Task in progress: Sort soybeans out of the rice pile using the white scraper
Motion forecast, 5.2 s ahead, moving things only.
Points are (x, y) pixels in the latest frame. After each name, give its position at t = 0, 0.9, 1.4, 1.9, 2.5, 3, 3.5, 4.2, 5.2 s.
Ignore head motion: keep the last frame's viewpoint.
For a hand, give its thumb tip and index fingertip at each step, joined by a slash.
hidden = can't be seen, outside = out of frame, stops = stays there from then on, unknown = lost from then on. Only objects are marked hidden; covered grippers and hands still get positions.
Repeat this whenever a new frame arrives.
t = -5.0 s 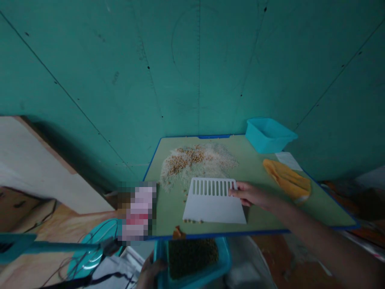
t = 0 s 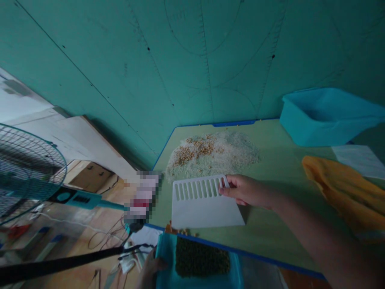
white slotted scraper: (206, 201) (207, 210) (207, 215) (209, 218) (225, 162) (199, 202) (211, 181) (233, 157) (220, 144)
teal tub of green beans: hidden (203, 266) (202, 268) (200, 266) (200, 265) (201, 260) (205, 254) (204, 264) (200, 258)
right hand: (218, 193)/(222, 195) (218, 202)/(223, 206) (222, 214)/(224, 212) (224, 214)/(228, 213) (242, 155)/(245, 159) (208, 203)/(213, 206) (220, 180)/(226, 184) (242, 159)/(246, 159) (230, 146)/(231, 147)

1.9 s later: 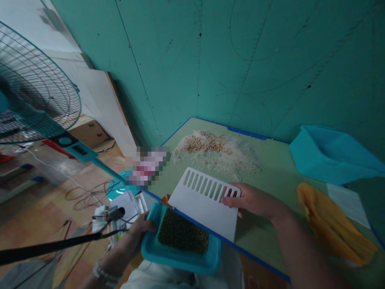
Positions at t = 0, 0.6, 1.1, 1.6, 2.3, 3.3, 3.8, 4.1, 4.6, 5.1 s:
white slotted scraper: (205, 201) (234, 160) (199, 186) (214, 173) (242, 159) (233, 144) (228, 155) (228, 156) (225, 163) (209, 153)
left hand: (158, 229)/(170, 211) (157, 230)/(168, 209) (155, 229)/(153, 218) (155, 228)/(156, 222) (154, 226)/(156, 220) stops
right hand: (221, 202)/(222, 204) (254, 158)/(252, 164) (209, 189)/(210, 194) (223, 175)/(227, 180) (251, 163)/(253, 164) (242, 149)/(242, 150) (239, 160)/(240, 162) (239, 163)/(239, 164) (238, 171)/(241, 175) (221, 156)/(222, 158)

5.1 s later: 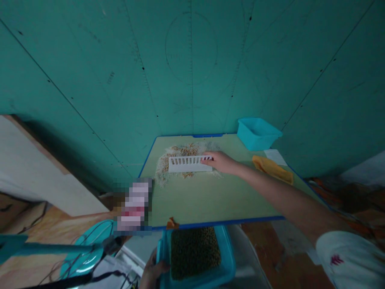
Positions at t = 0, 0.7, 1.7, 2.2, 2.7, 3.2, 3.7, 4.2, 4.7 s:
white slotted scraper: (191, 164) (193, 175) (205, 208) (211, 226) (202, 191) (199, 199) (206, 219) (190, 200) (203, 181)
teal tub of green beans: (196, 256) (198, 259) (204, 257) (208, 255) (195, 257) (193, 257) (199, 254) (198, 257) (197, 258)
left hand: (169, 265)/(167, 252) (173, 266)/(173, 249) (180, 260)/(182, 241) (182, 256)/(185, 239) (171, 261)/(172, 243) (168, 261)/(170, 243) (173, 257)/(176, 241) (173, 262)/(176, 243) (171, 264)/(175, 244)
right hand: (202, 162)/(202, 163) (206, 173)/(207, 174) (223, 206)/(220, 207) (230, 225)/(229, 226) (217, 194)/(216, 195) (213, 201)/(211, 203) (224, 220)/(223, 224) (205, 203)/(210, 207) (212, 181)/(213, 184)

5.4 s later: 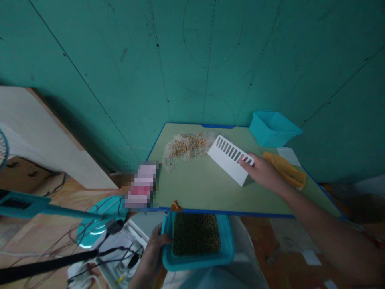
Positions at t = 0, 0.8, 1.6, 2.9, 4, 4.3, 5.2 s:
white slotted scraper: (230, 159) (206, 149) (207, 158) (207, 170) (208, 199) (210, 206) (205, 168)
right hand: (240, 161)/(239, 162) (217, 150)/(215, 150) (219, 159)/(218, 160) (220, 171)/(219, 172) (226, 199)/(222, 200) (228, 212)/(225, 213) (217, 170)/(218, 173)

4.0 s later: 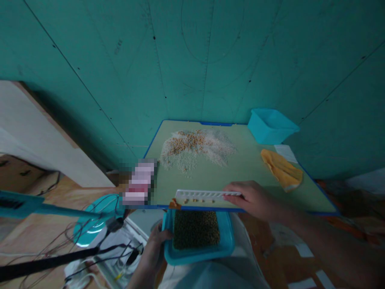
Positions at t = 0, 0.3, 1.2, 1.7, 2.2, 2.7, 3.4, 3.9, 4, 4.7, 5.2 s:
white slotted scraper: (207, 197) (208, 204) (203, 165) (202, 183) (206, 196) (211, 195) (195, 165) (223, 155) (225, 155) (169, 162) (178, 162)
right hand: (225, 197)/(221, 197) (227, 209)/(224, 210) (216, 168)/(217, 171) (217, 185)/(213, 186) (224, 196)/(221, 197) (228, 199)/(227, 202) (204, 167)/(206, 170) (231, 156)/(233, 160) (233, 156)/(234, 160) (175, 166)/(176, 164) (184, 168)/(185, 166)

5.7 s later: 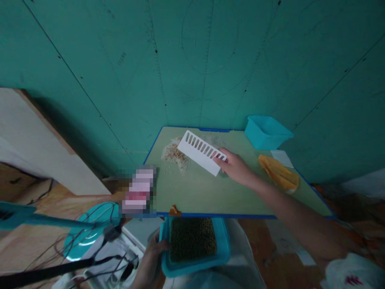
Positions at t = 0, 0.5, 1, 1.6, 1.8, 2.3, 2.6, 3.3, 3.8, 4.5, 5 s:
white slotted scraper: (202, 153) (190, 151) (198, 161) (189, 173) (192, 169) (190, 174) (191, 175) (192, 176) (191, 181) (191, 186) (191, 192)
left hand: (172, 245)/(176, 230) (170, 249)/(174, 232) (171, 247)/(174, 233) (170, 249)/(174, 230) (171, 247)/(176, 231) (170, 249)/(174, 234) (173, 247)/(176, 232) (174, 247)/(177, 232) (174, 248)/(177, 232) (172, 246)/(176, 229) (165, 245)/(166, 233)
right hand: (214, 160)/(214, 161) (202, 153)/(200, 153) (212, 159)/(209, 159) (206, 170)/(203, 170) (208, 168)/(204, 168) (206, 172)/(204, 172) (207, 173)/(205, 174) (208, 175)/(205, 175) (209, 180)/(206, 180) (210, 183)/(206, 183) (211, 190)/(207, 190)

